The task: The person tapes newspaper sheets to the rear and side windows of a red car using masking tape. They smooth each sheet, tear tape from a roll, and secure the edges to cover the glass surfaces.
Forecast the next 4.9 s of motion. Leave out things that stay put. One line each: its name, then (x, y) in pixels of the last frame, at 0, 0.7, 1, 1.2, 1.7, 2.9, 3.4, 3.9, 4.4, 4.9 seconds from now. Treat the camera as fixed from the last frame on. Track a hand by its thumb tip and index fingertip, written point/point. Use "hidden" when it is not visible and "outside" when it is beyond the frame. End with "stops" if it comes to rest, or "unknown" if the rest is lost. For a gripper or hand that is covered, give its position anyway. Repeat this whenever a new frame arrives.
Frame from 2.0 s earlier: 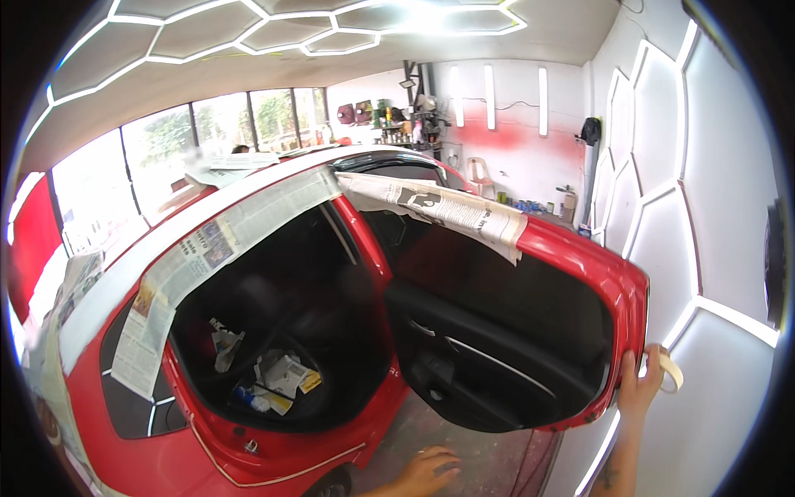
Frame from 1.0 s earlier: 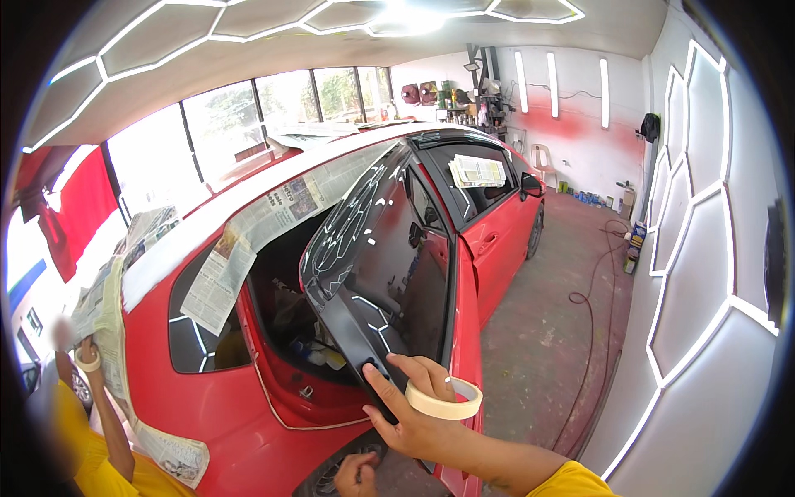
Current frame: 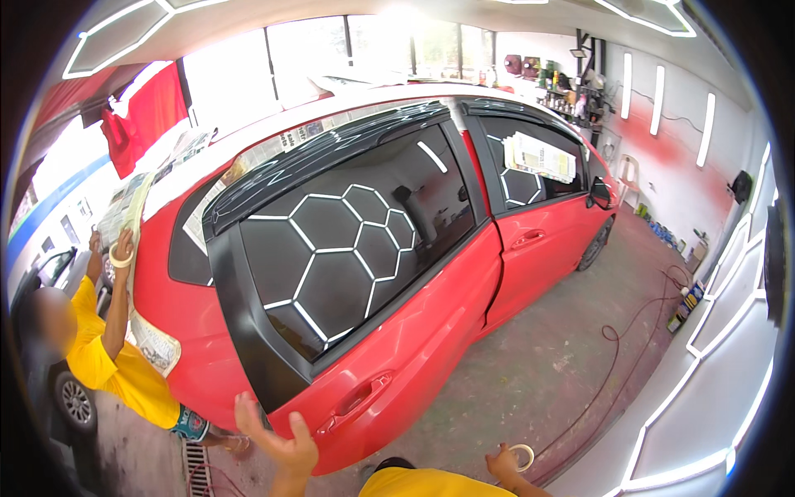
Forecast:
roll of masking tape: (520, 457) (545, 382) (575, 359) (592, 344) (623, 314) (544, 168) (575, 145) (577, 197) (548, 226) (460, 225)
newspaper strip with bold bridge headline: (544, 158) (544, 158) (544, 158) (544, 158) (544, 158) (543, 159) (587, 153) (614, 206) (628, 304) (505, 364)
left hand: (295, 416)/(253, 397) (484, 335)/(481, 326) (508, 290)/(506, 286) (521, 245)/(518, 246) (509, 172)/(499, 171) (500, 142)/(486, 138) (595, 161)/(604, 159) (648, 213)/(658, 216) (679, 396)/(687, 396) outside
right hand: (486, 455)/(503, 443) (529, 385)/(527, 382) (563, 386)/(565, 387) (575, 384)/(577, 385) (601, 313)/(603, 312) (538, 174)/(539, 167) (577, 165)/(573, 155) (587, 220)/(583, 217) (558, 259)/(554, 257) (468, 268)/(462, 267)

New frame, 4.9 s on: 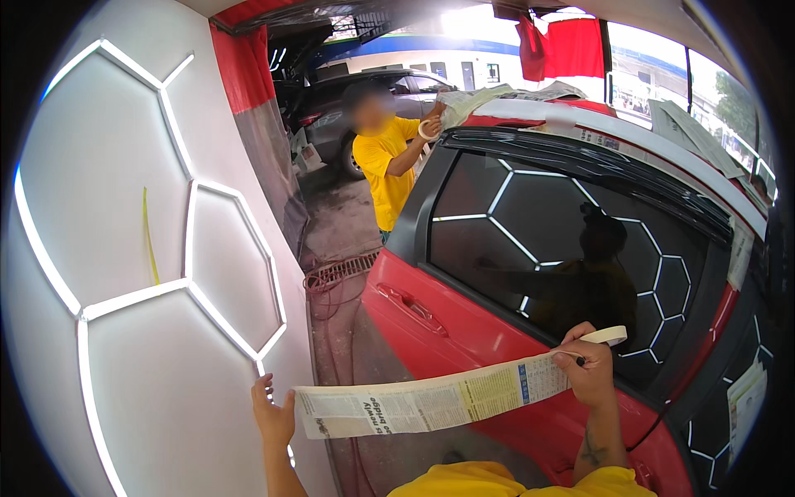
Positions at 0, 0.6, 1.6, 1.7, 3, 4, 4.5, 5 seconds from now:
roll of masking tape: (602, 337) (427, 256) (405, 239) (395, 246) (211, 470) (151, 303) (124, 303) (107, 294)
red rear car door: (540, 323) (540, 323) (528, 314) (529, 311) (484, 492) (428, 467) stops
newspaper strip with bold bridge headline: (432, 401) (362, 298) (412, 278) (418, 273) (458, 235) (287, 394) (312, 402) (285, 413)
left hand: (288, 395)/(268, 377) (353, 297)/(356, 294) (418, 247)/(422, 253) (422, 242)/(426, 248) (420, 237)/(420, 229) (378, 352)/(379, 351) (450, 274)/(474, 279) (473, 287)/(520, 263)
right hand: (552, 362)/(552, 356) (380, 281)/(385, 264) (421, 235)/(432, 206) (416, 240)/(427, 213) (252, 486)/outside (190, 345)/(182, 335) (143, 336)/(143, 340) (115, 332)/(119, 332)

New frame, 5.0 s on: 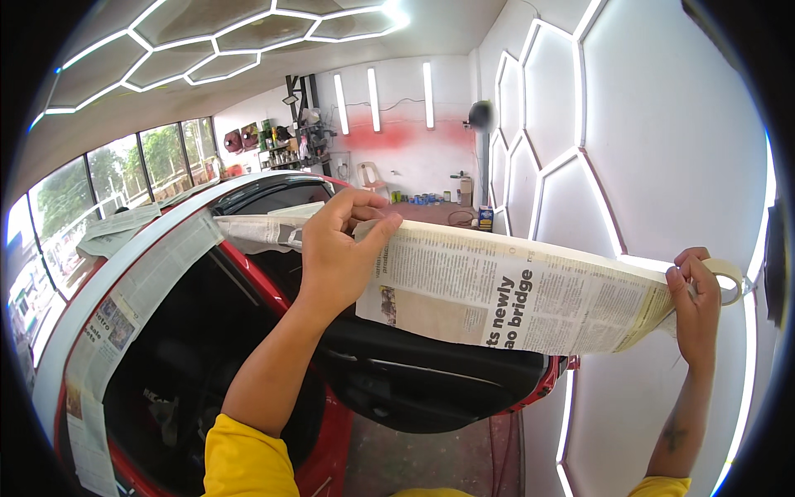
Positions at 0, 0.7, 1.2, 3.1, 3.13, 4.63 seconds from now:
roll of masking tape: (719, 282) (718, 274) (719, 276) (603, 301) (605, 300) (597, 340)
newspaper strip with bold bridge headline: (512, 292) (515, 291) (519, 294) (486, 300) (486, 300) (415, 292)
left hand: (394, 221)/(380, 204) (379, 222)/(366, 195) (453, 299)/(439, 231) (532, 337)/(554, 268) (532, 337)/(554, 268) (558, 375)/(571, 324)
right hand: (671, 267)/(686, 289) (670, 263)/(688, 282) (668, 265)/(685, 283) (566, 298)/(562, 317) (566, 297)/(563, 317) (569, 338)/(556, 338)

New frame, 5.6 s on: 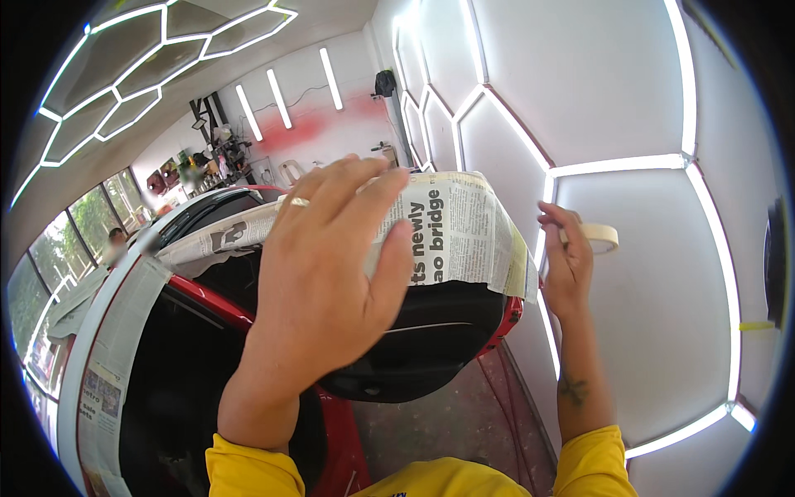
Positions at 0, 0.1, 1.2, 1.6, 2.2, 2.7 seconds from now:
roll of masking tape: (590, 237) (569, 214) (448, 380) (417, 399) (466, 475) (483, 494)
newspaper strip with bold bridge headline: (441, 230) (440, 228) (420, 202) stops
left hand: (404, 226)/(396, 175) (397, 217)/(391, 171) (356, 391)/(348, 379) (411, 422)/(407, 393) (445, 487)/(448, 470) (464, 491)/(465, 487)
right hand: (549, 226)/(541, 205) (522, 209)/(510, 187) (448, 406)/(470, 335) (428, 424)/(420, 359) (443, 493)/(453, 447) outside/(475, 465)

